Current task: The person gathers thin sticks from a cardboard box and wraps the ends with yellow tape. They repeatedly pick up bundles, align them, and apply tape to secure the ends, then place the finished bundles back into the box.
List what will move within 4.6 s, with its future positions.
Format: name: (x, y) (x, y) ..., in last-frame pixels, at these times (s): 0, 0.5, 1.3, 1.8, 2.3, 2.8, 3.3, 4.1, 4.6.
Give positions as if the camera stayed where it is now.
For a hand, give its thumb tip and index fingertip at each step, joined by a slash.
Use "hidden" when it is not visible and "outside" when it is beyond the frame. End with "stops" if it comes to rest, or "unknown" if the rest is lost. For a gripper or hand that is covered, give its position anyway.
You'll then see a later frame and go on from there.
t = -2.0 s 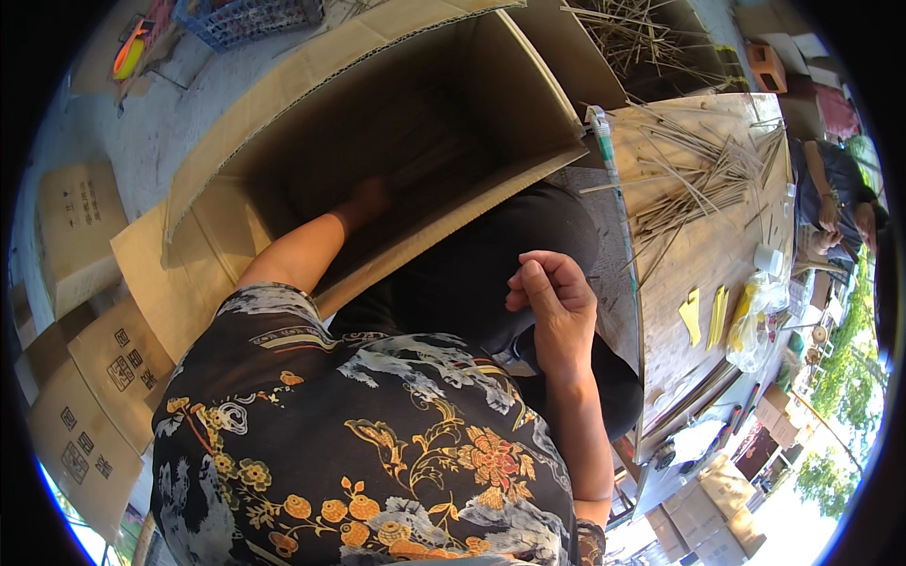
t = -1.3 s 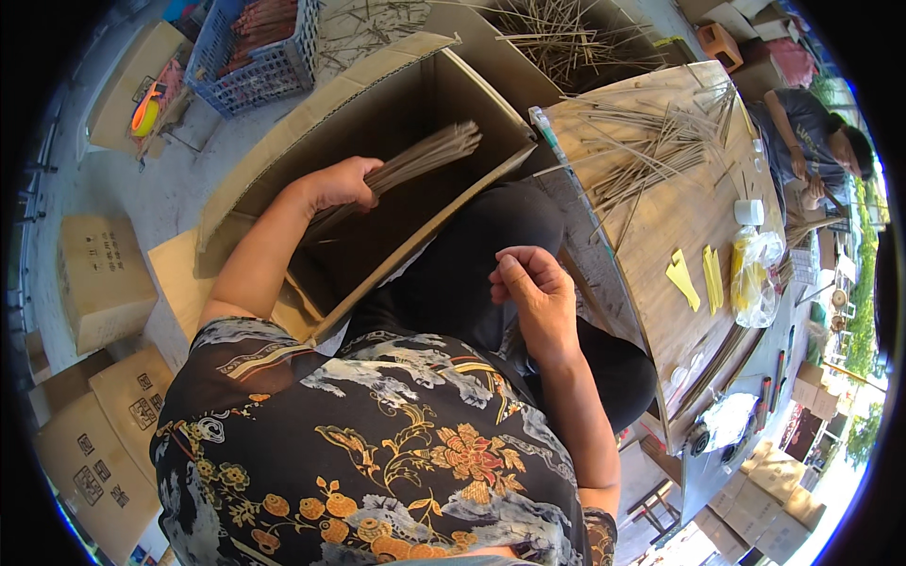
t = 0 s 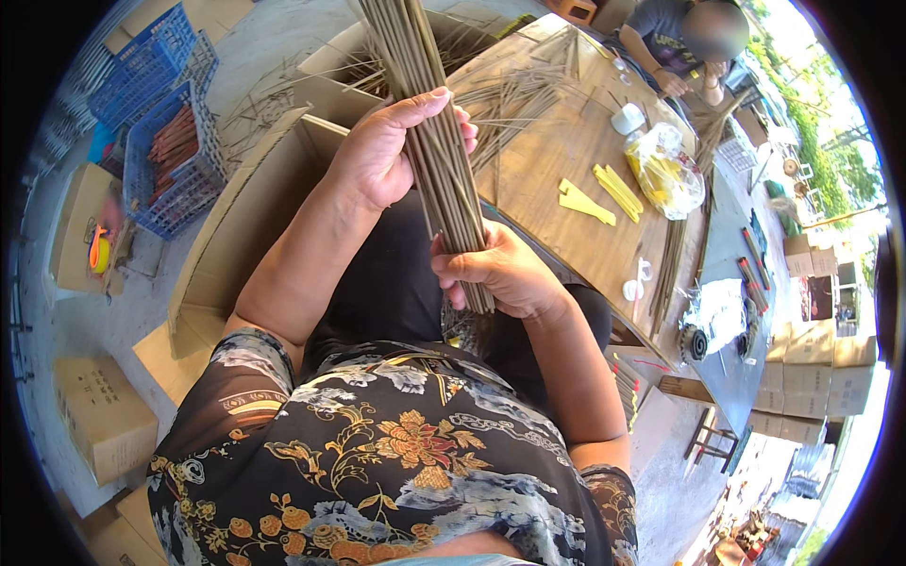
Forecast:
large bundle of thin brown sticks: (436, 149) (494, 140) (506, 15) (506, 45) (520, 98) (540, 113) (562, 93) (587, 120) (593, 109)
left hand: (428, 86)/(452, 98) (469, 67)/(513, 88) outside/(401, 7) (477, 14)/(506, 10) (502, 61)/(535, 60) (495, 58)/(533, 76) (447, 9)/(427, 9) (613, 143)/(611, 126) (619, 120)/(613, 102)
right hand: (437, 261)/(444, 250) (494, 246)/(501, 248) (508, 68)/(519, 72) (513, 106)/(518, 112) (551, 147)/(531, 158) (552, 179)/(545, 174) (560, 160)/(554, 154) (542, 164)/(564, 141) (532, 160)/(545, 149)

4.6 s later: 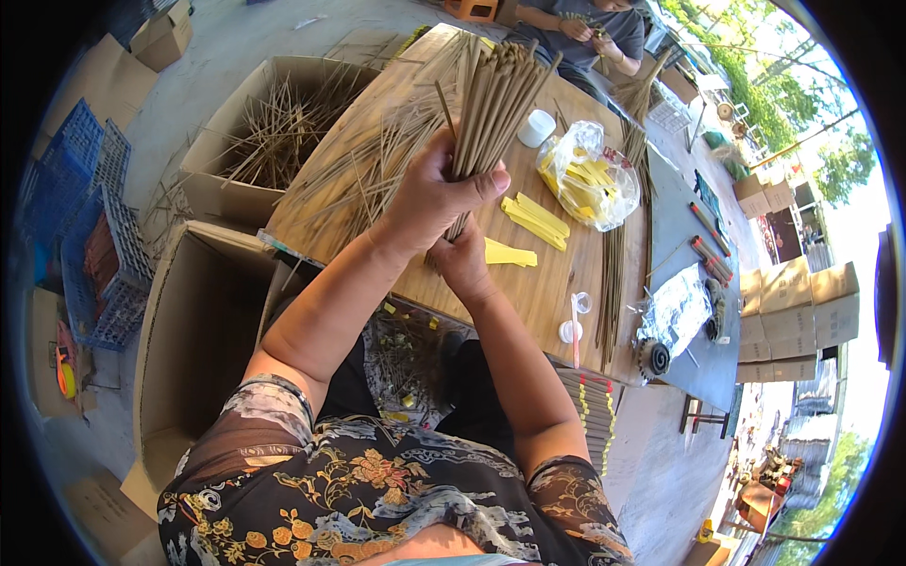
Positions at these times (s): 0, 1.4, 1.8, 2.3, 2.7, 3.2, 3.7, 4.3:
large bundle of thin brown sticks: (474, 153) (477, 164) (470, 171) (353, 140) (310, 135) (429, 156) (484, 174) (447, 212)
left hand: (501, 173)/(494, 143) (511, 182)/(503, 144) (505, 203)/(504, 172) (364, 106)/(367, 103) (287, 84)/(287, 86) (466, 140)/(463, 132) (514, 203)/(509, 187) (478, 172)/(471, 174)
right hand: (420, 229)/(433, 210) (418, 233)/(424, 205) (418, 228)/(425, 201) (468, 240)/(458, 206) (450, 263)/(442, 259) (440, 255)/(472, 190) (432, 233)/(434, 211) (425, 276)/(437, 271)

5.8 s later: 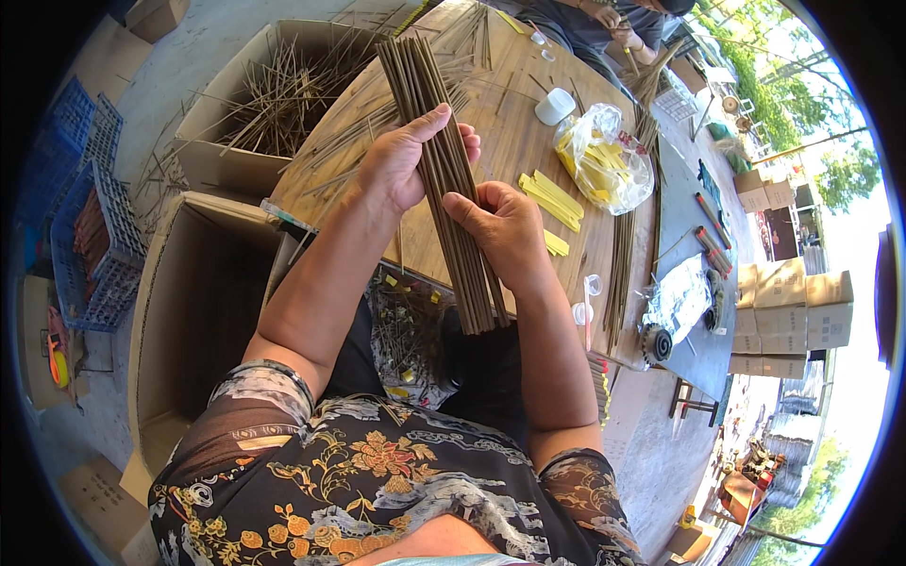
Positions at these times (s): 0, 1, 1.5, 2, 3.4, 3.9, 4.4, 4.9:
large bundle of thin brown sticks: (447, 187) (426, 186) (395, 170) (392, 168) (464, 203) (541, 177) (521, 180) (540, 190)
small bunch of thin brown sticks: hidden (502, 157) (435, 158) hidden hidden hidden hidden hidden
left hand: (438, 104)/(459, 122) (430, 114)/(433, 120) (387, 85)/(393, 93) (382, 83)/(386, 90) (495, 143)/(488, 156) (576, 219)/(559, 210) (571, 201)/(553, 196) (566, 237)/(548, 227)
right hand: (454, 198)/(458, 211) (493, 169)/(495, 191) (419, 180)/(444, 177) (417, 156)/(420, 153) (432, 269)/(448, 275) (481, 217)/(497, 183) (469, 246)/(472, 233) (476, 245)/(500, 197)

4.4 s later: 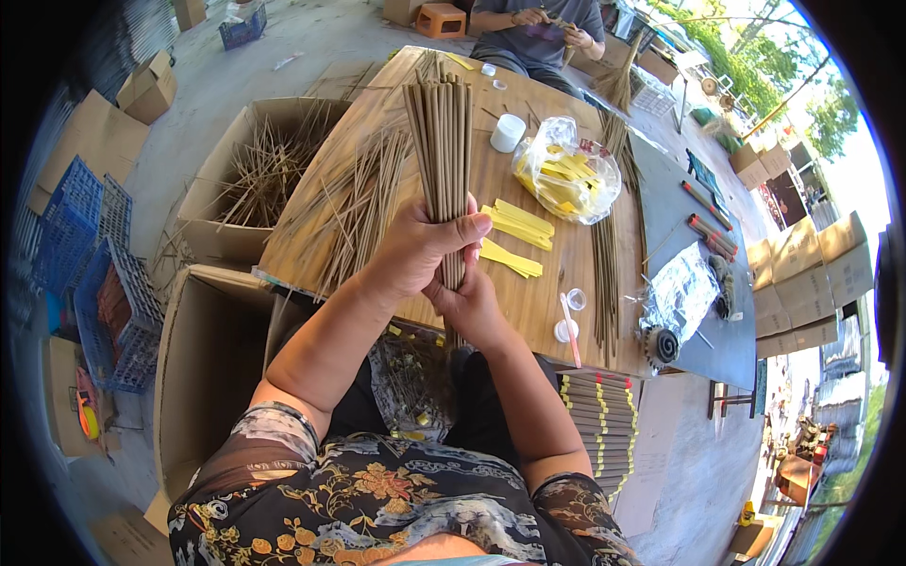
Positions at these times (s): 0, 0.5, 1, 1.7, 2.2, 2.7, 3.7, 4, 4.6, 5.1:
large bundle of thin brown sticks: (449, 212) (475, 217) (487, 218) (476, 232) (499, 229) (474, 232) (496, 230) (482, 230) (422, 233) (421, 255)
left hand: (487, 219)/(473, 219) (498, 255)/(482, 250) (510, 249)/(489, 251) (517, 254)/(495, 253) (516, 255)/(497, 252) (517, 254)/(497, 252) (514, 258)/(500, 251) (507, 252)/(485, 249) (436, 189)/(440, 203) (434, 198)/(429, 206)
right hand: (421, 283)/(426, 270) (433, 282)/(449, 233) (550, 132)/(517, 80) (542, 145)/(541, 129) (557, 142)/(549, 123) (545, 166)/(532, 145) (569, 160)/(556, 136) (587, 166)/(584, 142) (405, 301)/(414, 298) (409, 308)/(428, 311)

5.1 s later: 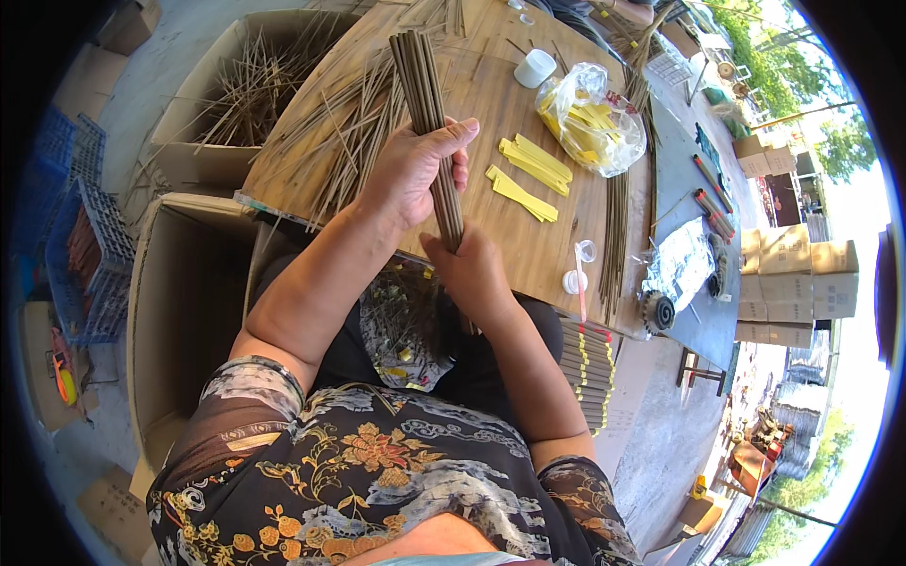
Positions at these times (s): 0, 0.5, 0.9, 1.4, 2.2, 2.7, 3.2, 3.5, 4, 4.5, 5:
large bundle of thin brown sticks: (442, 184) (441, 197) (432, 201) (427, 196) (429, 201) (426, 199) (427, 205) (424, 205) (426, 205) (420, 204) (417, 207)
left hand: (469, 123)/(459, 130) (464, 124)/(464, 130) (456, 120)/(451, 130) (447, 111)/(442, 124) (448, 104)/(443, 127) (447, 107)/(440, 129) (446, 109)/(441, 129) (442, 109)/(437, 126) (446, 116)/(441, 130) (438, 108)/(443, 121) (432, 98)/(436, 122)
right hand: (419, 242)/(437, 246) (411, 246)/(427, 252) (413, 246)/(426, 252) (408, 250)/(421, 262) (407, 248)/(417, 261) (408, 253)/(425, 259) (405, 252)/(423, 259) (401, 249)/(421, 257) (407, 247)/(424, 255) (399, 251)/(414, 261) (396, 256)/(415, 267)

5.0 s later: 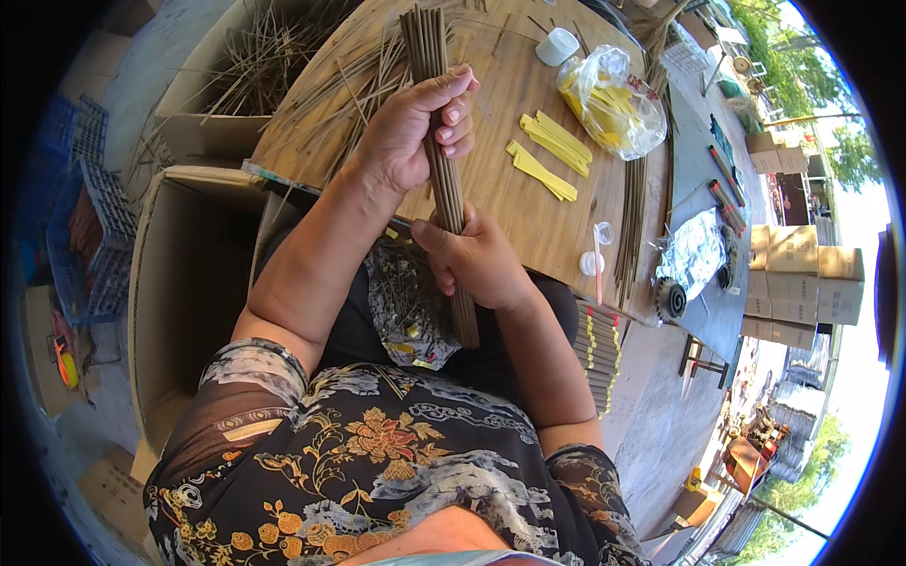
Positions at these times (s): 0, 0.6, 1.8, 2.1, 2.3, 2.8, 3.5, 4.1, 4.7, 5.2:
large bundle of thin brown sticks: (443, 178) (428, 190) (437, 174) (437, 174) (434, 173) (437, 174) (411, 183) (294, 157) (352, 162) (363, 166)
single thin brown stick: hidden hidden hidden hidden hidden hidden (431, 126) (431, 126) (443, 117) (315, 162)
left hand: (463, 67)/(466, 91) (404, 42)/(410, 52) (451, 65)/(456, 84) (451, 73)/(450, 87) (444, 63)/(451, 77) (446, 63)/(448, 81) (415, 104)/(412, 133) (228, 68)/(233, 106) (329, 67)/(337, 96) (340, 72)/(355, 100)
right hand: (418, 229)/(436, 241) (421, 241)/(442, 239) (419, 224)/(436, 235) (428, 211)/(454, 217) (411, 236)/(428, 247) (421, 227)/(439, 238) (402, 233)/(414, 233) (452, 230)/(462, 236) (471, 136)/(477, 144) (414, 204)/(416, 173)

